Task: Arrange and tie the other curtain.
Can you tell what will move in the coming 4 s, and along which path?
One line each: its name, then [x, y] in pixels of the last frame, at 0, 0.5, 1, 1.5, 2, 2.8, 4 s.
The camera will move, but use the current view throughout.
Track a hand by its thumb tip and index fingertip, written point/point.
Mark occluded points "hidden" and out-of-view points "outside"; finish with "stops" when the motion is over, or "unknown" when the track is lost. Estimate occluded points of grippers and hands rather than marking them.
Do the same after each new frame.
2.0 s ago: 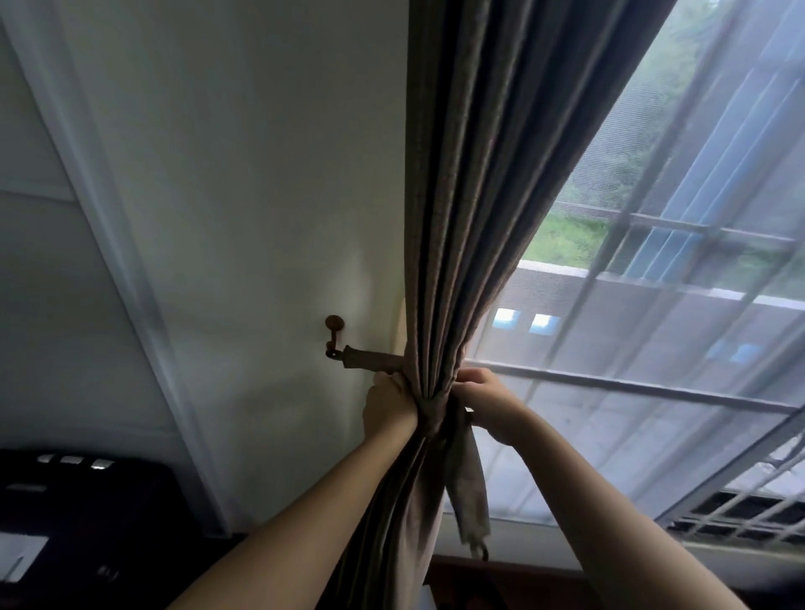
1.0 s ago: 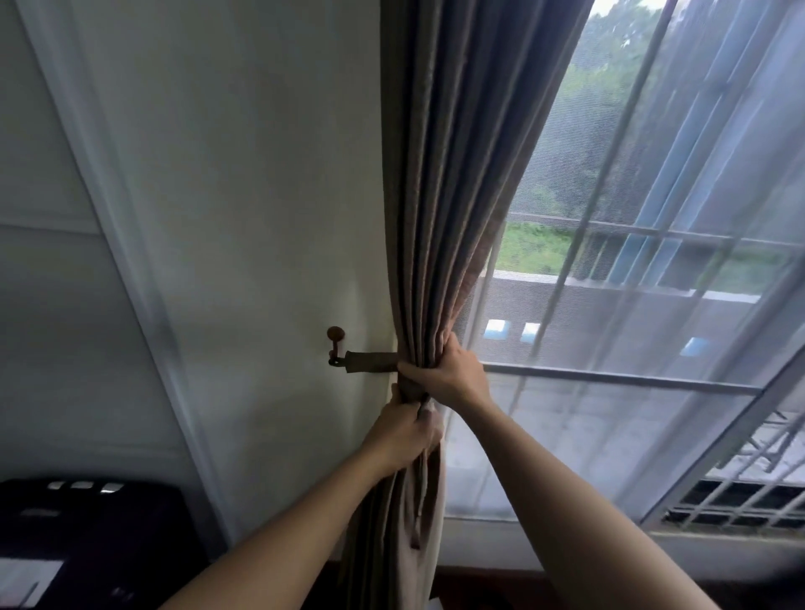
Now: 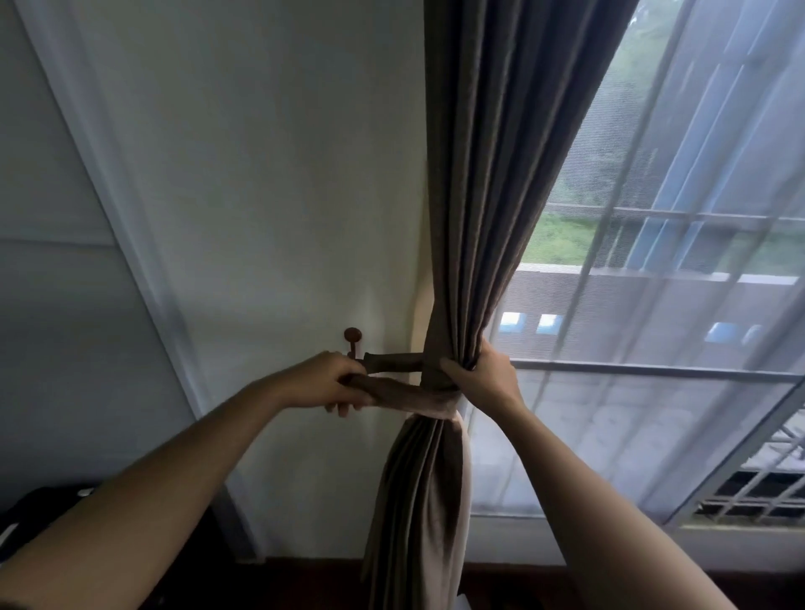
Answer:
brown pleated curtain: [463, 308] [448, 314] [440, 314] [438, 333] [407, 356] stops
brown fabric tieback: [421, 400] [396, 377] stops
left hand: [372, 401]/[370, 400] [357, 348]/[353, 350] [353, 353]/[351, 370] [387, 434]/[388, 398] [405, 468]/[395, 460] [357, 438]/[356, 422] [401, 455]/[389, 468]
right hand: [441, 359]/[459, 338] [424, 355]/[445, 344] [419, 355]/[439, 338] [441, 438]/[447, 407] [416, 429]/[401, 419] [411, 435]/[408, 403] [418, 445]/[424, 440]

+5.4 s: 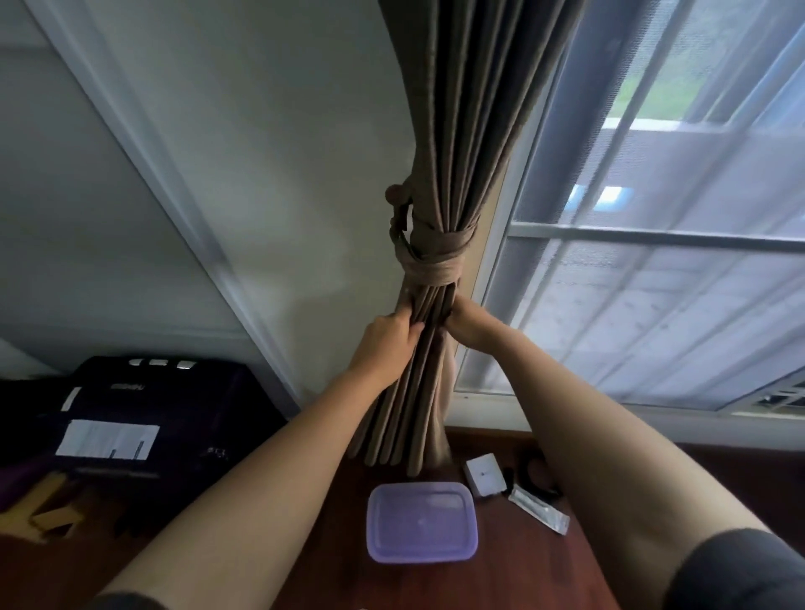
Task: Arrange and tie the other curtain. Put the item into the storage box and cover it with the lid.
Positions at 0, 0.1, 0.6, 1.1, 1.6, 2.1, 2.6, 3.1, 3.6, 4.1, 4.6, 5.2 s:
brown pleated curtain: [443, 220] [444, 219] [442, 458] stops
purple plastic storage box: [421, 526] [421, 526] [421, 526] [421, 526] [426, 528] [498, 558] [542, 588] stops
purple plastic lid: [421, 521] [421, 521] [421, 521] [421, 521] [424, 523] [497, 552] [541, 582] [540, 580] [554, 572] [645, 535] [629, 540] [626, 550]
left hand: [419, 319]/[411, 301] [422, 325]/[413, 302] [446, 459]/[418, 430] [415, 539]/[396, 522] [376, 528]/[355, 524] [455, 553]/[445, 555] [495, 571]/[476, 553] [500, 543]/[487, 541] [507, 529]/[495, 535] [554, 547]/[547, 522] stops
right hand: [444, 322]/[435, 292] [449, 331]/[449, 286] [522, 453]/[525, 417] [487, 532]/[497, 504] [464, 517]/[476, 497] [549, 550]/[557, 531] [593, 586]/[601, 571] [589, 583]/[601, 565] [611, 571]/[616, 563] [691, 582]/[704, 586] [670, 587]/[685, 600] [613, 554]/[625, 539]

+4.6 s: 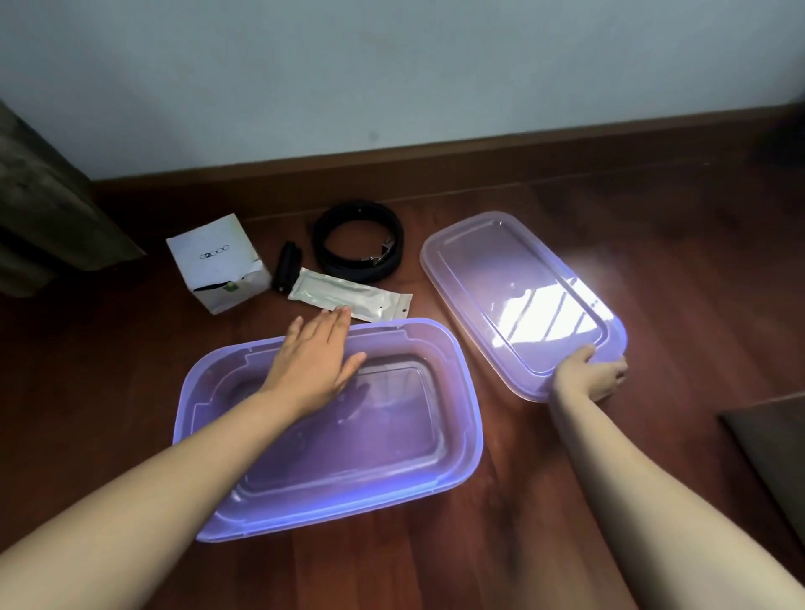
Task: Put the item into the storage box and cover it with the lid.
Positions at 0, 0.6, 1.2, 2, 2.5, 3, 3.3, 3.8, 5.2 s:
purple plastic storage box: [333, 430] [333, 430] [338, 426] [334, 425] [334, 426] [337, 425] [358, 417] [333, 422] [333, 425]
small white cardboard box: [219, 262] [219, 262] [219, 262] [241, 266] [255, 406] [272, 403] [272, 403] [272, 403] [264, 407]
coiled black belt: [357, 240] [357, 240] [357, 240] [357, 240] [357, 240] [357, 240] [357, 229] [358, 227] [390, 403]
left hand: [362, 347]/[345, 300] [361, 346]/[342, 296] [314, 279]/[292, 256] [243, 335]/[225, 281] [221, 445]/[254, 422] [353, 287]/[331, 260] [400, 268]/[371, 246] [381, 269]/[381, 235] [310, 443]/[277, 369]
right hand: [599, 349]/[625, 363] [483, 313]/[509, 286] [439, 345]/[431, 332] [424, 342]/[429, 329] [435, 344]/[430, 328] [437, 342]/[428, 327] [445, 348]/[427, 330] [426, 337]/[429, 336] [433, 321]/[424, 333]

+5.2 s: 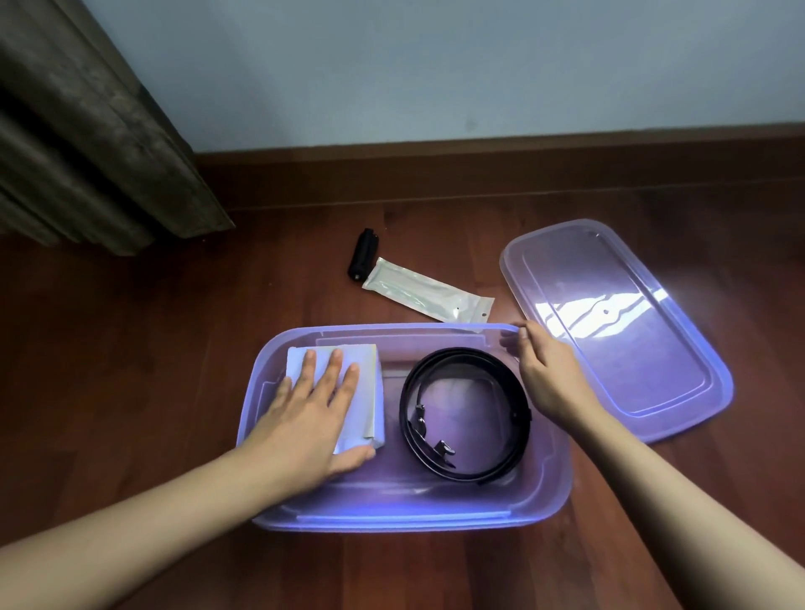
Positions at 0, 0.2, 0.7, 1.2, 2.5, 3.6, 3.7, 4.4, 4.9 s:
small black cylinder: [362, 254] [362, 254] [362, 254] [380, 237] [466, 407] stops
watch strap packet: [428, 293] [428, 293] [428, 293] [428, 293] [465, 223] [413, 407] [408, 408] stops
left hand: [380, 445]/[349, 359] [357, 457]/[351, 366] [375, 277]/[360, 252] [375, 240]/[365, 241] [420, 242]/[434, 214] [431, 431]/[397, 395] [418, 420]/[390, 380] [345, 408]/[319, 321] [304, 359]/[282, 313]
right hand: [520, 330]/[506, 341] [520, 330]/[507, 343] [520, 332]/[507, 346] [520, 330]/[511, 347] [517, 329]/[507, 345] [520, 330]/[507, 344] [521, 330]/[507, 343] [552, 313]/[555, 301] [630, 362]/[730, 389]

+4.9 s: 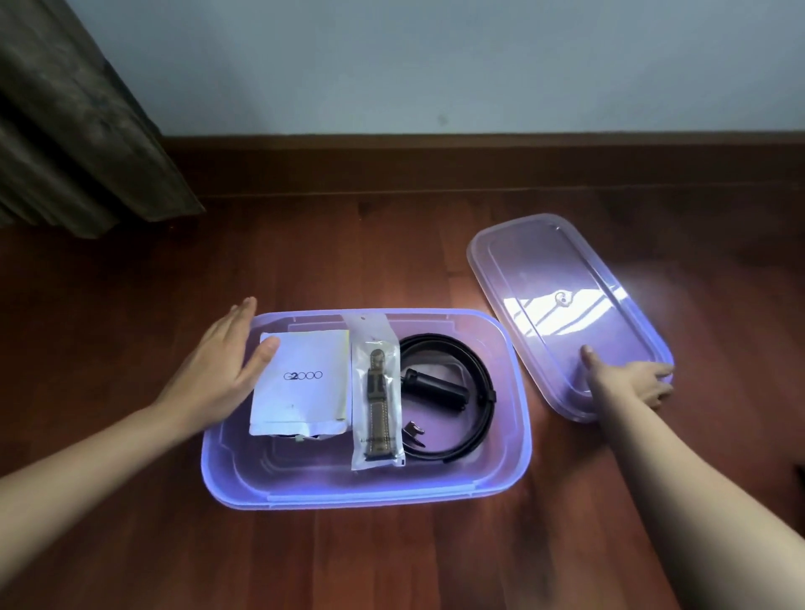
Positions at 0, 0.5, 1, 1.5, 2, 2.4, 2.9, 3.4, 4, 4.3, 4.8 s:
purple plastic storage box: [367, 410] [367, 410] [367, 410] [370, 413] [370, 413] [370, 416] [372, 413] [310, 407] outside outside outside
purple plastic lid: [569, 312] [584, 295] [450, 255] [379, 392] [371, 400] [371, 403] [371, 402] [312, 393] outside outside outside
small white cardboard box: [302, 384] [302, 384] [302, 384] [302, 384] [302, 384] [302, 384] [302, 384] [234, 384] outside outside outside
coiled black belt: [435, 396] [435, 396] [435, 396] [435, 396] [435, 396] [435, 396] [435, 396] [381, 379] outside outside outside
small black cylinder: [435, 390] [435, 390] [435, 390] [435, 390] [435, 390] [435, 390] [435, 390] [382, 373] outside outside outside
watch strap packet: [375, 391] [375, 391] [375, 391] [375, 391] [375, 391] [375, 391] [375, 391] [318, 382] outside outside outside
left hand: [274, 341]/[252, 298] [272, 341]/[251, 299] [255, 321]/[259, 301] [239, 327]/[244, 311] [225, 333]/[234, 316] [231, 334]/[235, 316] [233, 385]/[238, 430] [151, 388]/[158, 444] outside outside outside
right hand: [586, 348]/[673, 371] [623, 334]/[669, 371] [548, 290]/[557, 271] [495, 347]/[485, 328] [502, 340]/[483, 331] [494, 336]/[489, 330] [484, 384]/[485, 402] [421, 357]/[428, 379] outside/[50, 293] outside outside

